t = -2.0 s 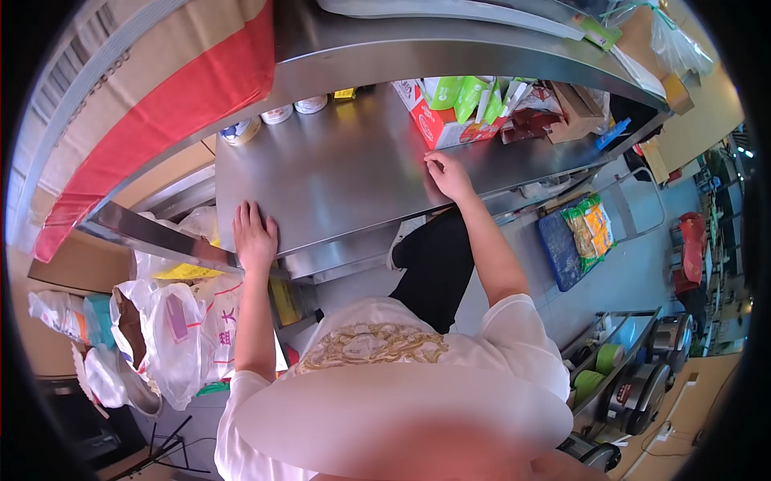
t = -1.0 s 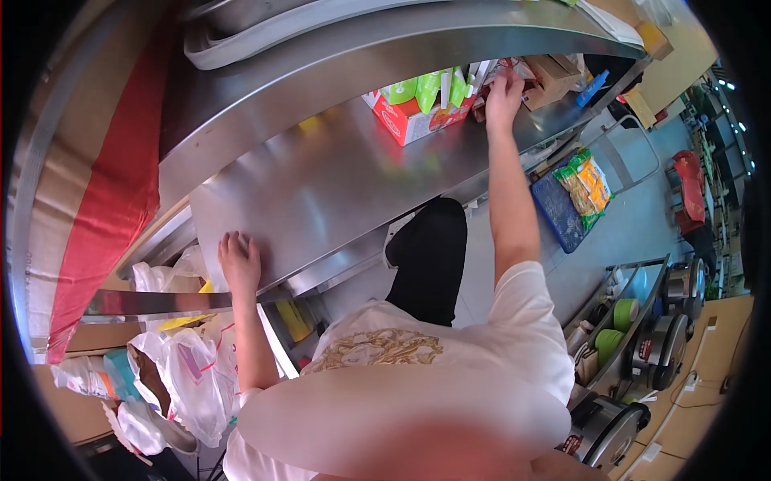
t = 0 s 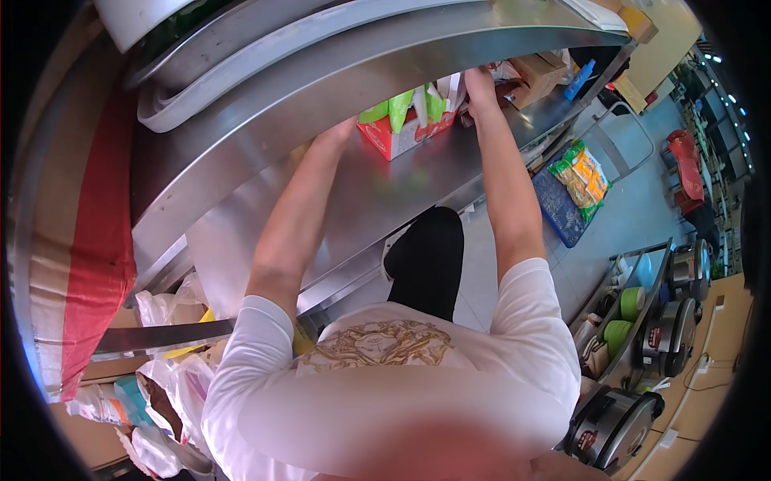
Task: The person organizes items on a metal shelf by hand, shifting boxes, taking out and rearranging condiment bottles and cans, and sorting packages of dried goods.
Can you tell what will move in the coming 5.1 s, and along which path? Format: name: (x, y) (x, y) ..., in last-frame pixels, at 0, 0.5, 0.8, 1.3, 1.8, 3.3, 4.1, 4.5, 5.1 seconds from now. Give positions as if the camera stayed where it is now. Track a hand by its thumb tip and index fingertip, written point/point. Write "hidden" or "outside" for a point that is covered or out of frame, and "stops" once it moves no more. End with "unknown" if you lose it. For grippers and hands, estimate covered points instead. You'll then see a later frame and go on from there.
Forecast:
stack of green and white glove boxes: (412, 102) (410, 114) (406, 112) (407, 118) (398, 143) (267, 224) (272, 228) (261, 234) (262, 237)
left hand: (361, 81)/(351, 76) (321, 102)/(330, 102) (320, 96)/(339, 100) (322, 95)/(354, 100) (316, 154)/(313, 133) (247, 265)/(244, 247) (236, 288)/(243, 268) (274, 305)/(259, 278) (278, 297)/(265, 280)
right hand: (465, 53)/(458, 64) (498, 95)/(470, 96) (478, 97)/(465, 93) (469, 101)/(450, 93) (475, 131)/(454, 125) (273, 200)/(276, 157) (303, 216)/(293, 218) (299, 218)/(287, 221) (303, 217)/(287, 227)

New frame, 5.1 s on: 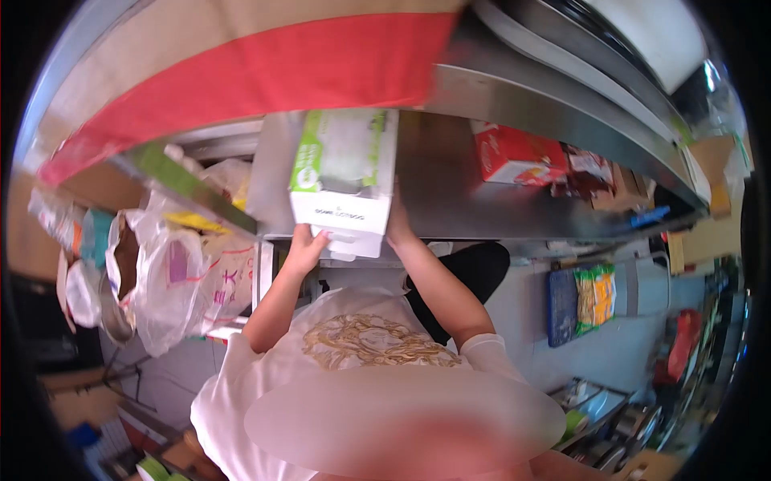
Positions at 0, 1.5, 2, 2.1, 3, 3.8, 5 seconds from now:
stack of green and white glove boxes: (346, 171) (276, 164) (259, 154) stops
left hand: (327, 232)/(320, 209) (266, 245)/(265, 220) (251, 229)/(250, 206) (248, 225)/(253, 204) (251, 223)/(254, 203) (262, 219)/(259, 191) (369, 225)/(363, 213)
right hand: (393, 179)/(368, 178) (338, 165)/(317, 160) (318, 153)/(306, 144) (318, 151)/(305, 143) (308, 152)/(315, 143) (324, 155)/(333, 148) (547, 158)/(552, 160)

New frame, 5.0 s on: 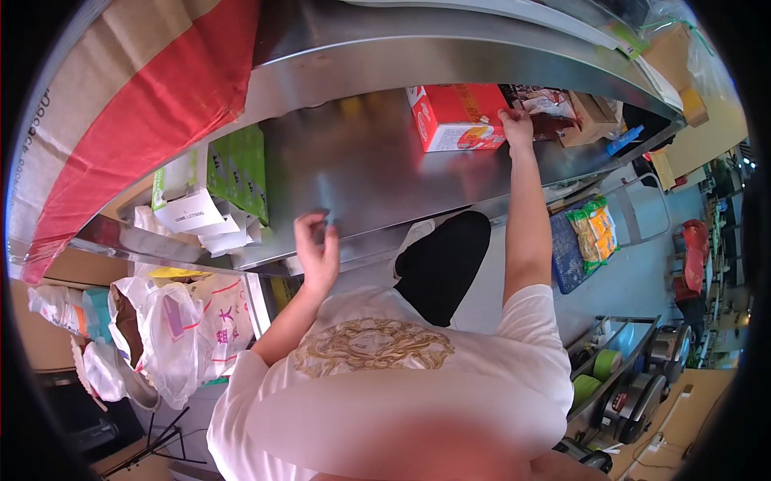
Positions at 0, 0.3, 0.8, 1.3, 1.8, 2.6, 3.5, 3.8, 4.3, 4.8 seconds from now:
red carton with yellow tape: (458, 117) (455, 118) (446, 128) (400, 150) (327, 167) (307, 168) stops
brown and white bag of dried mushrooms: (543, 103) (543, 103) (543, 103) (543, 103) (543, 103) (543, 103) (543, 103) (543, 103) (536, 104) (502, 140)
left hand: (330, 227)/(321, 218) (399, 182)/(385, 156) (420, 162)/(394, 126) (373, 211)/(337, 177) (319, 250)/(283, 226) (308, 253)/(270, 236) (300, 251)/(274, 233) (296, 250)/(273, 233) (348, 245)/(347, 239) (441, 193)/(436, 180)
right hand: (499, 109)/(505, 110) (494, 119)/(504, 123) (480, 136)/(489, 138) (438, 178)/(446, 170) (376, 184)/(384, 175) (351, 172)/(360, 162) (409, 145)/(403, 146) (524, 123)/(526, 123) (533, 113)/(530, 111) (472, 173)/(464, 165)

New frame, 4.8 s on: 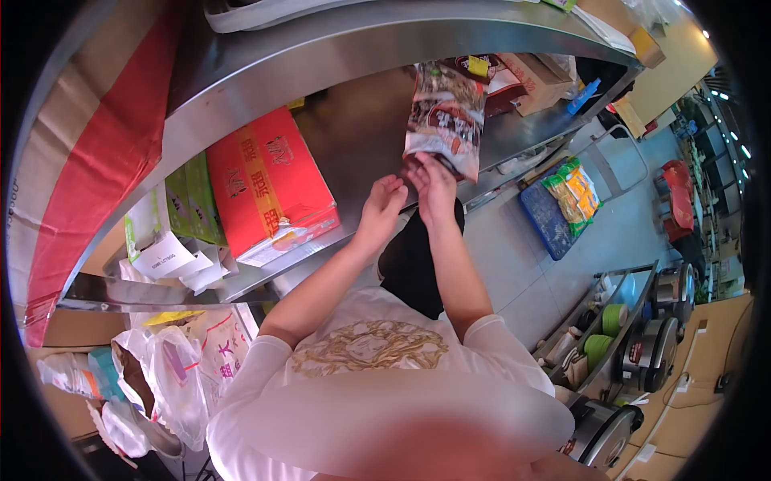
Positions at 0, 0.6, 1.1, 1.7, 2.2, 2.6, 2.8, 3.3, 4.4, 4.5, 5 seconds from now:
brown and white bag of dried mushrooms: (445, 120) (431, 155) (427, 175) (420, 165) (285, 181) (265, 184) (261, 187) (264, 189) stops
bag of dried mushrooms with a central yellow label: (496, 77) (496, 77) (496, 77) (496, 77) (496, 77) (496, 77) (496, 77) (496, 77) (496, 77) (475, 79) (441, 112)
left hand: (400, 187)/(394, 176) (399, 196)/(391, 185) (392, 200)/(388, 203) (391, 221)/(373, 190) (262, 233)/(232, 219) (273, 251)/(235, 226) (277, 249)/(240, 225) (271, 242)/(242, 220) (415, 243)/(420, 233) (414, 238)/(419, 228) (403, 211)/(399, 195)
right hand: (428, 160)/(419, 155) (462, 201)/(449, 204) (467, 188)/(461, 190) (473, 189)/(469, 178) (334, 166)/(330, 161) (302, 166)/(306, 168) (293, 169)/(299, 171) (297, 164)/(303, 163) (479, 103)/(474, 99) (483, 101)/(479, 97) (436, 165)/(431, 156)

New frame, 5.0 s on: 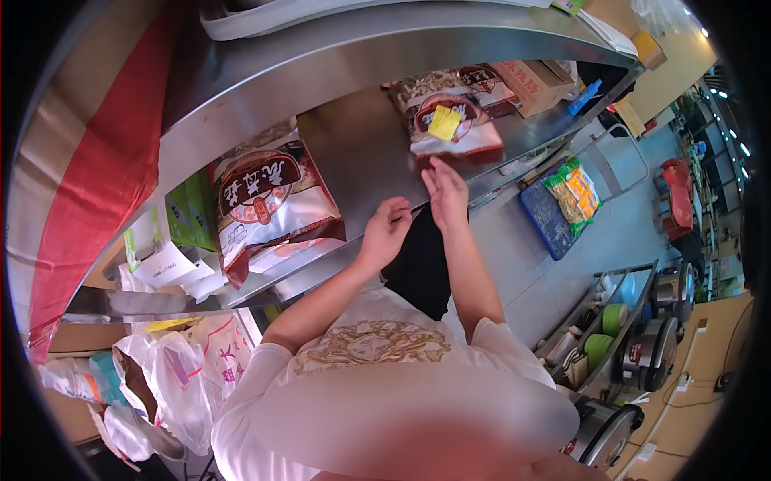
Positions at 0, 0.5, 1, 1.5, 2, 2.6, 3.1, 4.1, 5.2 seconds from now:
bag of dried mushrooms with a central yellow label: (445, 117) (418, 173) (420, 191) (423, 208) (356, 175) (249, 192) (258, 192) stops
bag of dried mushrooms with a yellow label near one end: (489, 88) (489, 88) (489, 88) (489, 88) (489, 88) (489, 88) (489, 88) (472, 96) (412, 196)
left hand: (405, 216)/(401, 199) (393, 204)/(399, 202) (397, 226)/(399, 216) (403, 236)/(407, 220) (312, 218)/(316, 202) (222, 255)/(188, 236) (275, 233)/(254, 210) (381, 268)/(385, 261) (382, 211)/(390, 213)
right hand: (439, 169)/(434, 160) (417, 237)/(403, 237) (499, 195)/(492, 192) (476, 214)/(472, 197) (416, 172)/(414, 138) (289, 155)/(286, 148) (304, 147)/(301, 136) (448, 132)/(459, 124) (381, 271)/(382, 262)

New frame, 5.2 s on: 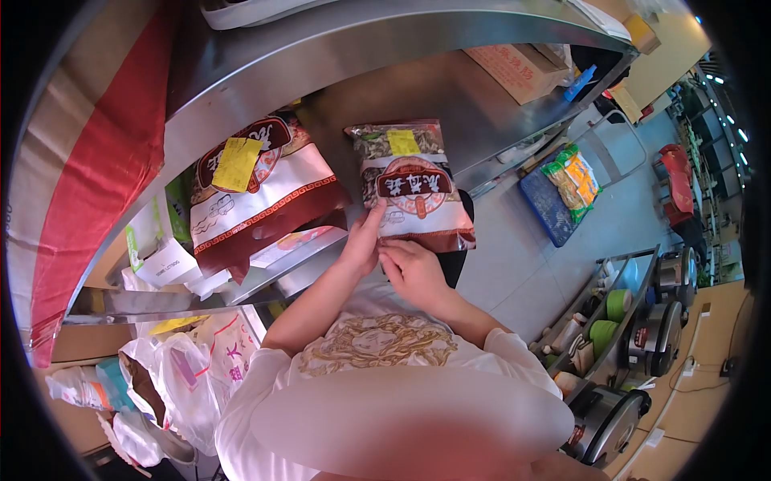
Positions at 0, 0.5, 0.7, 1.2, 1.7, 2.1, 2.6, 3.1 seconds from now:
bag of dried mushrooms with a yellow label near one end: (411, 184) (410, 201) (421, 210) (427, 181) (243, 192) stops
left hand: (382, 200)/(390, 202) (394, 222)/(386, 213) (410, 238)/(396, 211) (407, 266)/(388, 201) (181, 241)/(167, 227) (245, 244)/(220, 221) (244, 285)/(235, 274) (373, 315)/(362, 296)
right hand: (384, 259)/(384, 250) (466, 207)/(472, 199) (461, 217)/(464, 207) (488, 227)/(492, 183) (285, 150)/(283, 107) (264, 155)/(273, 121) (334, 215)/(299, 201) (497, 384)/(477, 436)

